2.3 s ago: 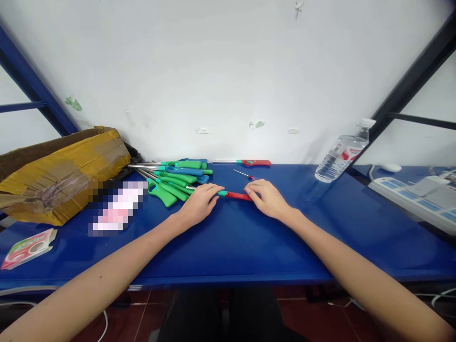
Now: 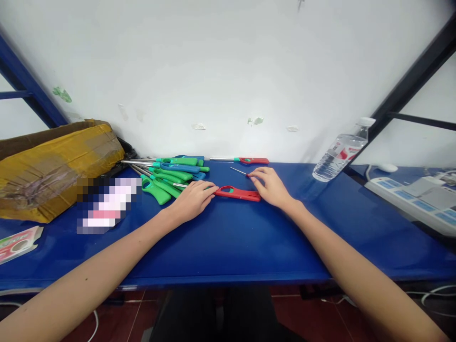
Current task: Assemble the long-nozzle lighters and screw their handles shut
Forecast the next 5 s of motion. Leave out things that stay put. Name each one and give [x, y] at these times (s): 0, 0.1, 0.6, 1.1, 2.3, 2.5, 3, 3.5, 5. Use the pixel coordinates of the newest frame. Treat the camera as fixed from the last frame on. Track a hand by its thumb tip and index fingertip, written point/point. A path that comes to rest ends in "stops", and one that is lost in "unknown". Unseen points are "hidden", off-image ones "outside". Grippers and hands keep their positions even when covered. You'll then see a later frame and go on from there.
small red and blue screwdriver: [247, 175] [247, 175] [254, 179] [254, 167] [258, 165] [256, 164] [254, 163] [257, 165] [260, 161]
left hand: [213, 195]/[221, 191] [213, 195]/[220, 192] [209, 193]/[217, 184] [217, 200]/[224, 190] [219, 206]/[226, 190] unknown
right hand: [253, 179]/[247, 177] [256, 178]/[249, 175] [258, 183]/[257, 179] [255, 161]/[257, 157] [267, 150]/[263, 155] [260, 152]/[255, 158] [259, 152]/[253, 157] [262, 146]/[262, 166] [276, 143]/[264, 165]

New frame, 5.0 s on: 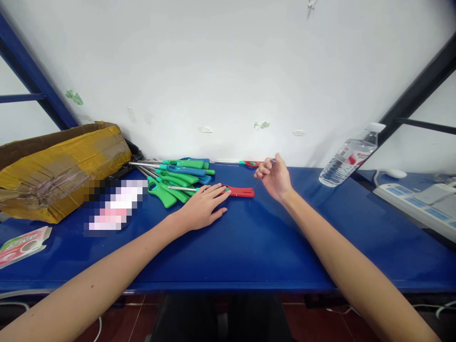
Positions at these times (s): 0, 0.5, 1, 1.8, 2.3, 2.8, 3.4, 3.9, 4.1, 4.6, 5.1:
small red and blue screwdriver: [268, 165] [260, 169] [257, 169] [264, 166] [262, 169] [267, 168] [269, 168] [266, 167] stops
right hand: [284, 147]/[271, 169] [271, 150]/[259, 167] [264, 153]/[258, 164] [273, 148]/[263, 166] [270, 150]/[262, 163] [276, 147]/[266, 165] [280, 146]/[272, 169] [277, 146]/[269, 170] [274, 149]/[269, 169] [281, 146]/[269, 170] [273, 149]/[264, 168]

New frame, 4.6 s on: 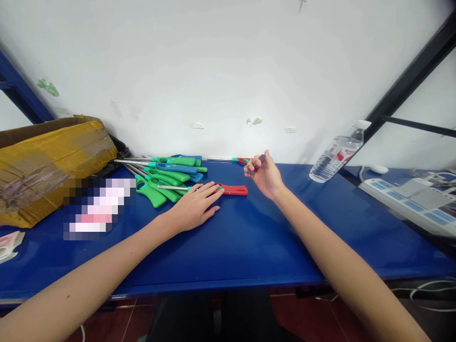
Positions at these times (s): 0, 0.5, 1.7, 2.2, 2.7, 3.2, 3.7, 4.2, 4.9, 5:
right hand: [273, 143]/[260, 167] [264, 146]/[256, 164] [261, 148]/[255, 159] [265, 146]/[261, 166] [269, 144]/[257, 167] [259, 150]/[253, 161] [264, 145]/[259, 164] [275, 144]/[262, 165] stops

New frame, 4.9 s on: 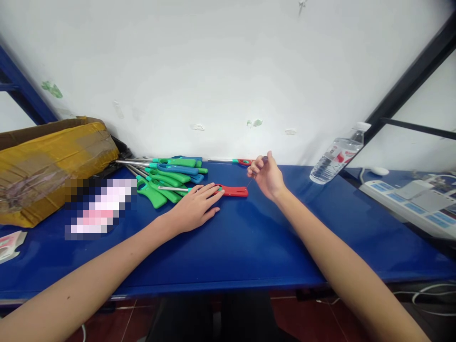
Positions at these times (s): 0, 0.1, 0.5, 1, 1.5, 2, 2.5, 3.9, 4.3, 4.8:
right hand: [273, 145]/[263, 168] [273, 146]/[265, 169] [262, 150]/[257, 162] [264, 151]/[260, 164] [274, 145]/[264, 169] [271, 146]/[261, 168] [260, 151]/[256, 162] [264, 149]/[258, 158] [270, 145]/[265, 164] [265, 146]/[261, 161]

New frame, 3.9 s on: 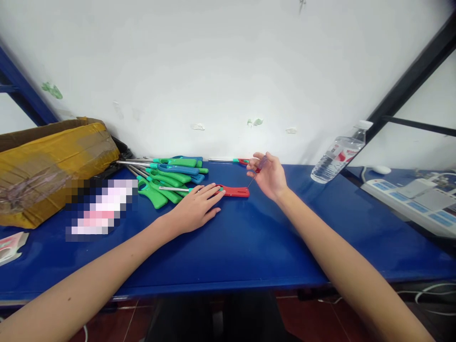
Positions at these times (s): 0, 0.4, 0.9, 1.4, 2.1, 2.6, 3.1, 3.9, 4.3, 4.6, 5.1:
right hand: [265, 148]/[259, 158] [271, 145]/[266, 164] [266, 146]/[261, 161] [264, 148]/[262, 158] [265, 147]/[259, 161] [266, 145]/[261, 161] [267, 146]/[260, 161] [263, 148]/[259, 160] [265, 148]/[263, 167] [267, 147]/[262, 165] [264, 147]/[258, 163]

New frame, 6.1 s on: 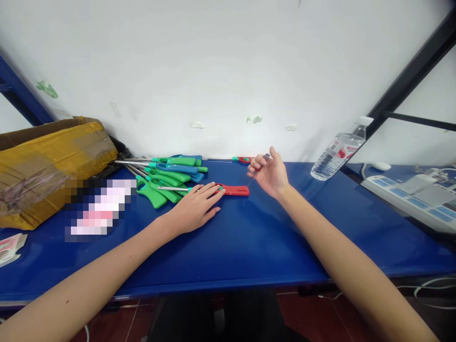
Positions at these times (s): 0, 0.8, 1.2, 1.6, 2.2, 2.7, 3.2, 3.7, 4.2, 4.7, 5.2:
right hand: [270, 141]/[266, 165] [264, 148]/[262, 162] [270, 142]/[265, 164] [261, 147]/[257, 157] [264, 144]/[261, 162] [263, 147]/[261, 161] [264, 146]/[261, 159] [267, 143]/[263, 162] [268, 144]/[266, 166] [276, 142]/[271, 165] [270, 146]/[268, 167]

